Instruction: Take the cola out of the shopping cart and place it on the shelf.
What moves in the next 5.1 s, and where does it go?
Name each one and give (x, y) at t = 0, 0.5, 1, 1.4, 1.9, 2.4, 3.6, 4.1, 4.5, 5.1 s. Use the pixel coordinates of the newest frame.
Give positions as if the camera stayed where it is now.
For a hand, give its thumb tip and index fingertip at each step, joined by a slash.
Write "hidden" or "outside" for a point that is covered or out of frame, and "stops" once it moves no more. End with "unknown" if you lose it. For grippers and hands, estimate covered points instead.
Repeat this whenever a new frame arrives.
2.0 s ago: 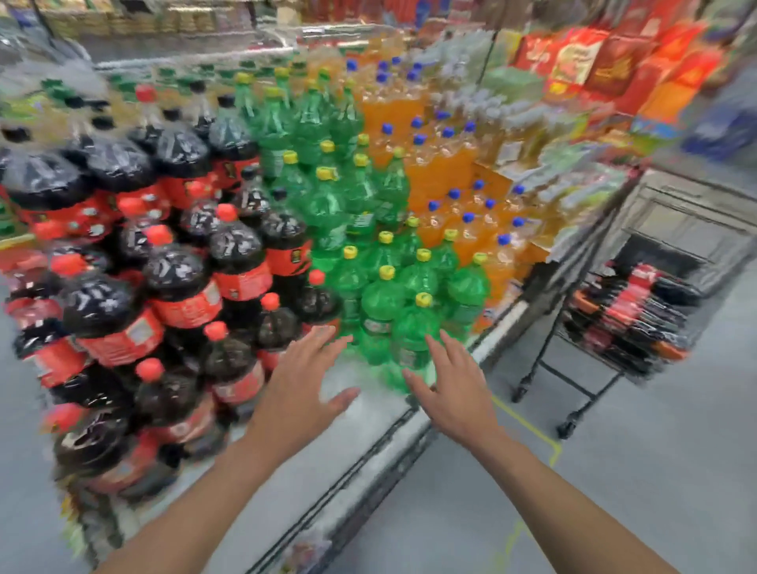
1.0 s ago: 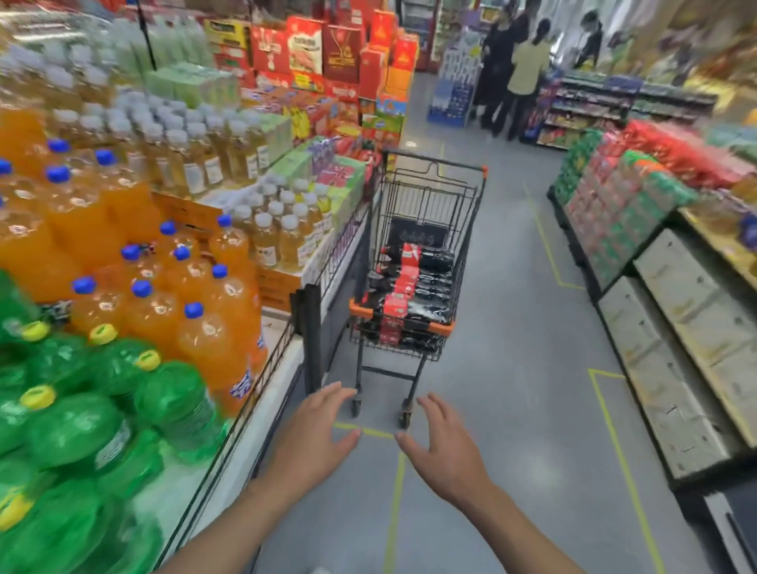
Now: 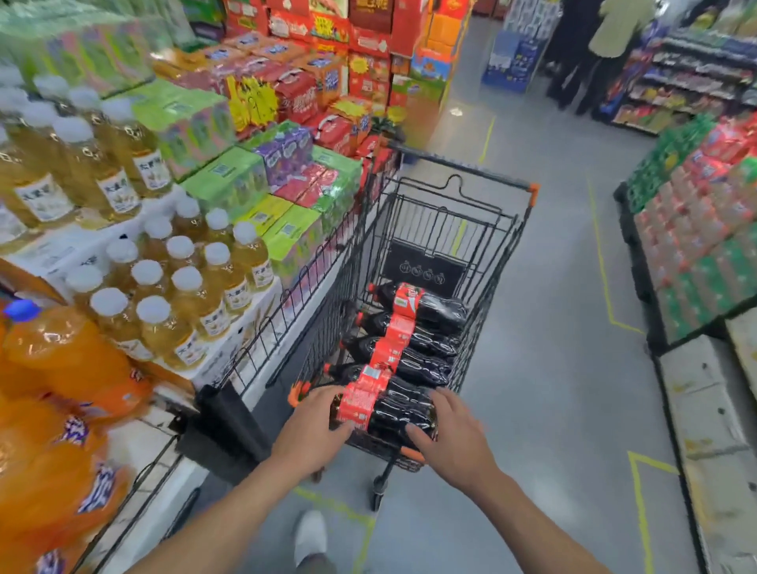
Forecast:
red-capped cola bottle: (374, 409) (374, 409) (367, 410) (369, 417) (370, 404) (368, 377) (228, 347) outside hidden hidden
left hand: (355, 420)/(344, 387) (329, 374)/(328, 379) (329, 370)/(331, 380) (332, 372)/(323, 387) (345, 342)/(333, 356) (334, 323)/(344, 332) (95, 321)/(139, 323) unknown
right hand: (410, 420)/(427, 385) (381, 364)/(391, 345) (384, 381)/(382, 363) (394, 399)/(391, 379) (391, 420)/(388, 381) (387, 400)/(381, 358) (298, 375)/(243, 318) outside unknown

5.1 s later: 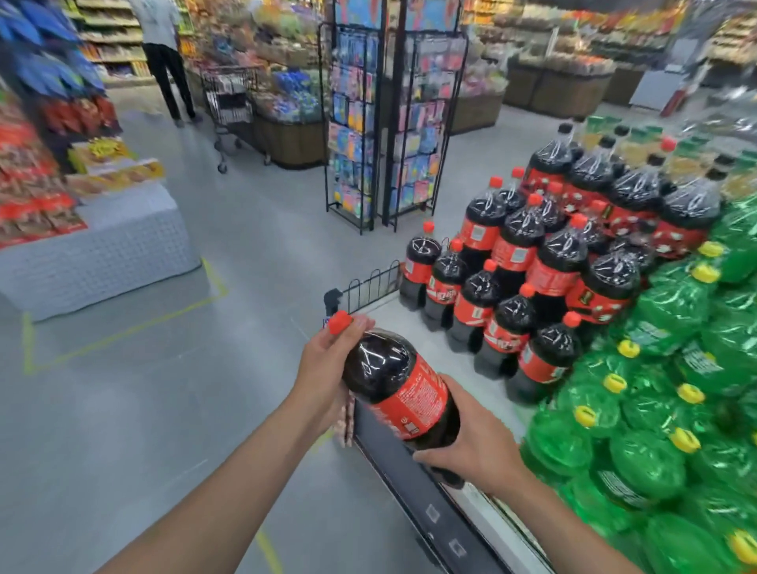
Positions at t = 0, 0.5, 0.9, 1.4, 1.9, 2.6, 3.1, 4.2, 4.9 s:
red-capped cola bottle: (400, 388) (358, 284) (382, 250) (392, 246) (388, 249) (388, 247) (386, 245) (381, 234) hidden
left hand: (368, 322)/(370, 328) (349, 239)/(355, 248) (387, 223)/(386, 222) (403, 237)/(406, 228) (397, 248)/(405, 241) (406, 246)/(411, 242) (405, 244)/(417, 235) (445, 354)/(468, 363) outside
right hand: (414, 462)/(425, 385) (363, 346)/(384, 292) (379, 308)/(405, 268) (372, 286)/(403, 271) (375, 286)/(400, 286) (379, 281)/(405, 289) (378, 290)/(406, 293) (457, 400)/(507, 464) outside

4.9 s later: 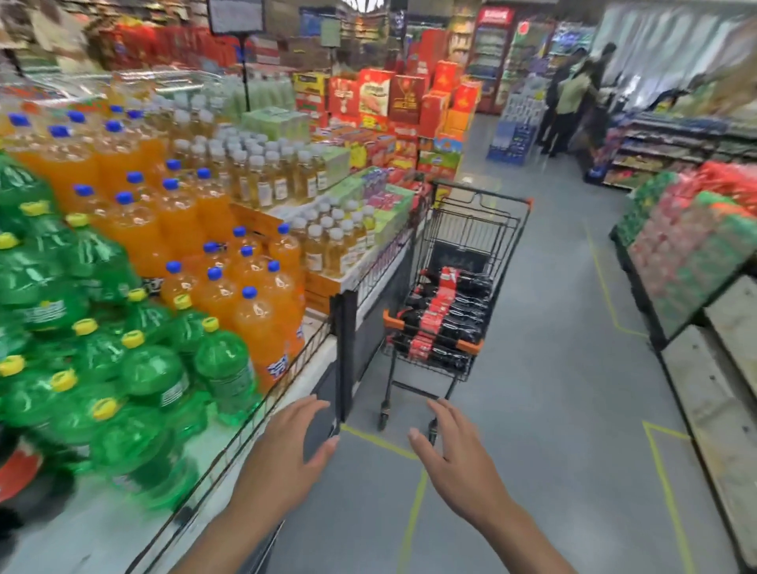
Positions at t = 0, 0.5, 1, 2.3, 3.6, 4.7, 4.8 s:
red-capped cola bottle: (438, 324) (438, 324) (438, 324) (435, 317) (429, 322) (448, 183) (448, 183)
left hand: (334, 434)/(327, 400) (402, 341)/(399, 325) (449, 308)/(444, 299) (418, 295)/(411, 307) (420, 290)/(414, 301) (427, 151)/(431, 162) (427, 150)/(431, 160)
right hand: (414, 427)/(428, 395) (449, 352)/(462, 341) (480, 311)/(484, 307) (449, 298)/(450, 296) (449, 323)/(449, 301) (462, 197)/(460, 174) (462, 198)/(458, 173)

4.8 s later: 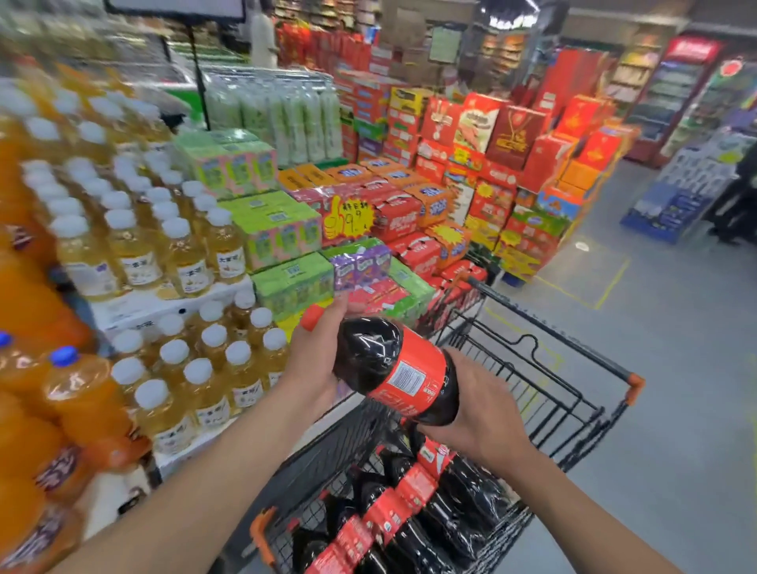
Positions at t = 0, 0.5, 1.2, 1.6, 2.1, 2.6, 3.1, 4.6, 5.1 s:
red-capped cola bottle: (395, 368) (258, 511) hidden hidden hidden hidden hidden hidden hidden
left hand: (349, 295)/(364, 313) (134, 438)/(183, 439) unknown
right hand: (412, 419)/(435, 347) (314, 542)/(308, 432) unknown

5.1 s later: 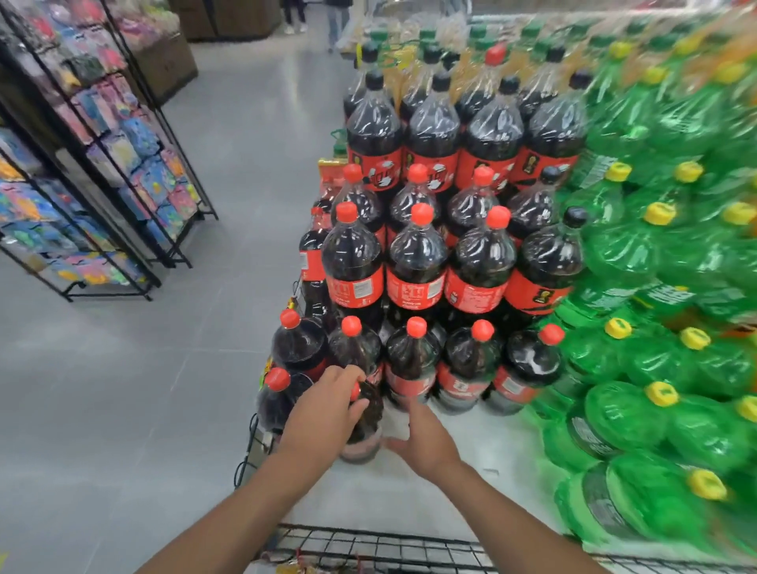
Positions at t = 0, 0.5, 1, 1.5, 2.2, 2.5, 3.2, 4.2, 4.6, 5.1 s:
red-capped cola bottle: (358, 424) (346, 402) stops
left hand: (366, 398)/(362, 380) (469, 447)/(476, 394) outside unknown
right hand: (382, 435)/(398, 391) (565, 498)/(617, 457) outside unknown

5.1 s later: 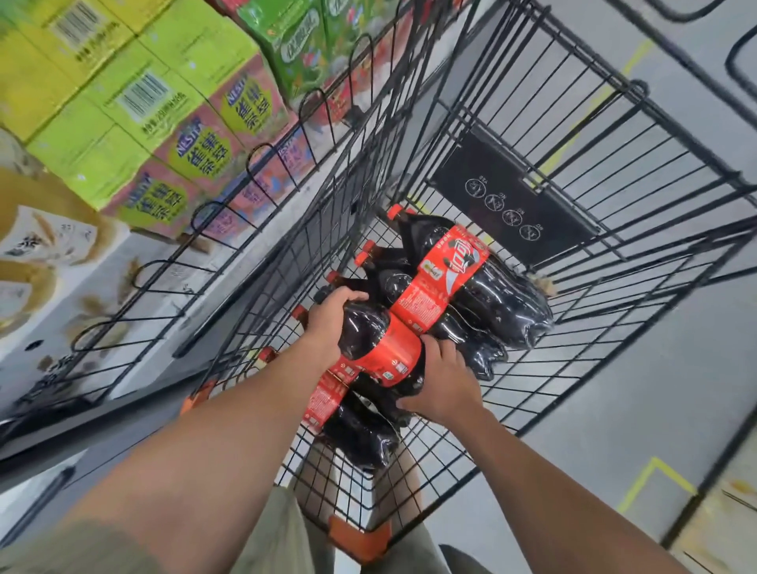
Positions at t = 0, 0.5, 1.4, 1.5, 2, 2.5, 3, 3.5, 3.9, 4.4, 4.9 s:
right hand: (393, 402)/(425, 332) (376, 413)/(417, 327) unknown

